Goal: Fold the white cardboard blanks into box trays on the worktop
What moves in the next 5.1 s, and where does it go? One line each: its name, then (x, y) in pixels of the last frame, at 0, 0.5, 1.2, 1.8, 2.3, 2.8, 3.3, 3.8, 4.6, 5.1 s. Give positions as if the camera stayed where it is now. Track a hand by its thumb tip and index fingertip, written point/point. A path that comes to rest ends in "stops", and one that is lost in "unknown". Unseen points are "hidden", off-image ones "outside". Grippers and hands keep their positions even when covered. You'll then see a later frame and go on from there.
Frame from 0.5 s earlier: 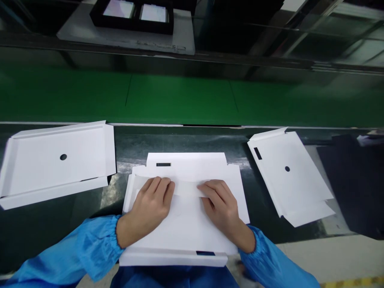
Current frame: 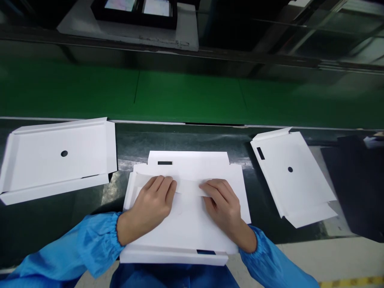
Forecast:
left hand: (166, 190)/(174, 181) (164, 182)/(172, 181) (166, 186)/(172, 184) (165, 176)/(168, 174) (149, 175)/(153, 180) (153, 174)/(155, 173) (148, 174)/(147, 176) (144, 175)/(143, 178) (145, 176)/(147, 168) (150, 177)/(152, 171)
right hand: (208, 191)/(202, 187) (209, 189)/(201, 185) (198, 188)/(190, 185) (191, 181)/(190, 180) (201, 182)/(199, 182) (202, 180)/(200, 179) (212, 182)/(210, 185) (212, 181)/(208, 182) (212, 179)/(213, 173) (206, 183)/(203, 174)

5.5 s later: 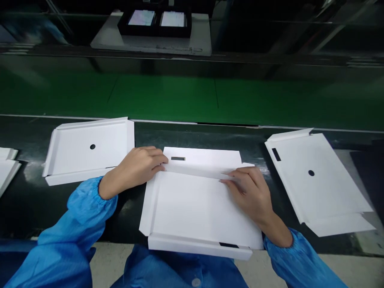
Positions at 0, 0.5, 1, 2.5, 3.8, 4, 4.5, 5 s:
white cardboard blank with round hole and slot: (199, 210) (197, 223) (194, 215) (194, 213) (189, 215) (190, 216) (190, 214) (191, 212)
left hand: (162, 166)/(164, 164) (160, 181)/(165, 183) (156, 184)/(162, 181) (162, 178)/(166, 165) (161, 180)/(167, 174) (161, 180)/(168, 174) (160, 179)/(167, 174) (159, 178)/(165, 174)
right hand: (227, 179)/(229, 175) (234, 201)/(225, 192) (230, 191)/(223, 187) (178, 177)/(176, 166) (178, 182)/(176, 172) (187, 182)/(182, 173) (189, 180)/(186, 172) (196, 180)/(194, 174)

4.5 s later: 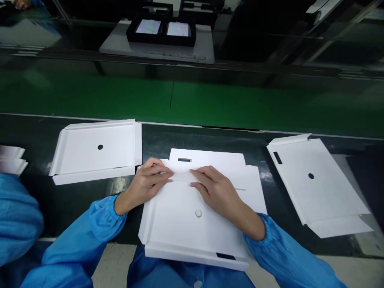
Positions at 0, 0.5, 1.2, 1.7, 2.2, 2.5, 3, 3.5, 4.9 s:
white cardboard blank with round hole and slot: (199, 214) (199, 212) (195, 209) (193, 208) (191, 206) (192, 209) (193, 213) (196, 208) (213, 201)
left hand: (167, 179)/(176, 174) (166, 178)/(174, 174) (163, 175)/(171, 172) (160, 172)/(167, 169) (158, 171)/(165, 167) (159, 173)/(165, 172) (165, 176)/(168, 176) (160, 176)/(161, 176) (195, 198)/(185, 190)
right hand: (196, 181)/(193, 172) (203, 180)/(200, 175) (220, 183)/(217, 172) (228, 184)/(224, 173) (234, 184)/(231, 181) (225, 184)/(222, 178) (210, 183)/(207, 180) (201, 177)/(198, 174) (242, 166)/(241, 163)

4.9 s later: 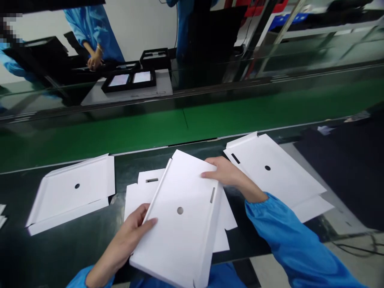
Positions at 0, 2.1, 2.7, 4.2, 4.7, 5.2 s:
white cardboard blank with round hole and slot: (180, 214) (179, 207) (174, 229) (172, 223) stops
left hand: (157, 215)/(157, 210) (155, 186)/(157, 177) (147, 183)/(156, 181) (161, 187)/(165, 187) (160, 185)/(163, 185) (158, 185)/(158, 187)
right hand: (202, 175)/(204, 173) (188, 177)/(186, 170) (186, 175)/(181, 179) (180, 184)/(174, 184) (177, 181)/(177, 183) (182, 179)/(184, 180)

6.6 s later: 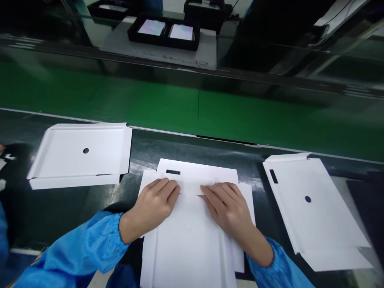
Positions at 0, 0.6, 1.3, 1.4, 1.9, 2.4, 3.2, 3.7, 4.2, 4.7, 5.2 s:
white cardboard blank with round hole and slot: (188, 238) (190, 226) (188, 219) (188, 217) (190, 229) (185, 232) (185, 223) (189, 227) (187, 232) (195, 207) outside
left hand: (174, 190)/(177, 189) (177, 180)/(177, 182) (173, 176)/(178, 169) (172, 173)/(177, 167) (171, 177)/(176, 171) (170, 174)/(173, 172) (172, 170)/(175, 167) (175, 173)/(176, 170) (173, 175)/(178, 172) (160, 162)/(163, 158) (161, 162)/(164, 159)
right hand: (205, 194)/(201, 188) (203, 181)/(202, 185) (207, 178)/(205, 170) (208, 176)/(205, 169) (209, 178)/(206, 176) (212, 178)/(204, 172) (208, 176)/(205, 168) (208, 174)/(208, 172) (215, 175)/(214, 172) (239, 220)/(238, 217) (335, 237)/(345, 222)

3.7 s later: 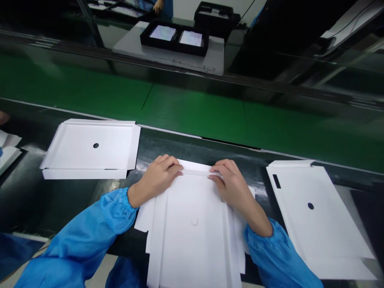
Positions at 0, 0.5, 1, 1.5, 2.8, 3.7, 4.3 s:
white cardboard blank with round hole and slot: (194, 222) (193, 226) (202, 204) outside (320, 213) stops
white cardboard blank with round hole and slot: (239, 234) (239, 234) (239, 234) (239, 234) (199, 209) (199, 210) (198, 217)
left hand: (180, 172)/(181, 168) (179, 173)/(184, 171) (168, 159)/(170, 156) (168, 160)/(170, 157) (181, 180)/(176, 155) (179, 171)/(178, 166) (190, 181)/(196, 174)
right hand: (212, 174)/(212, 172) (219, 176)/(219, 173) (242, 220)/(240, 219) (338, 244)/(348, 230) (217, 187)/(226, 164) (222, 179)/(226, 176) (223, 184)/(210, 178)

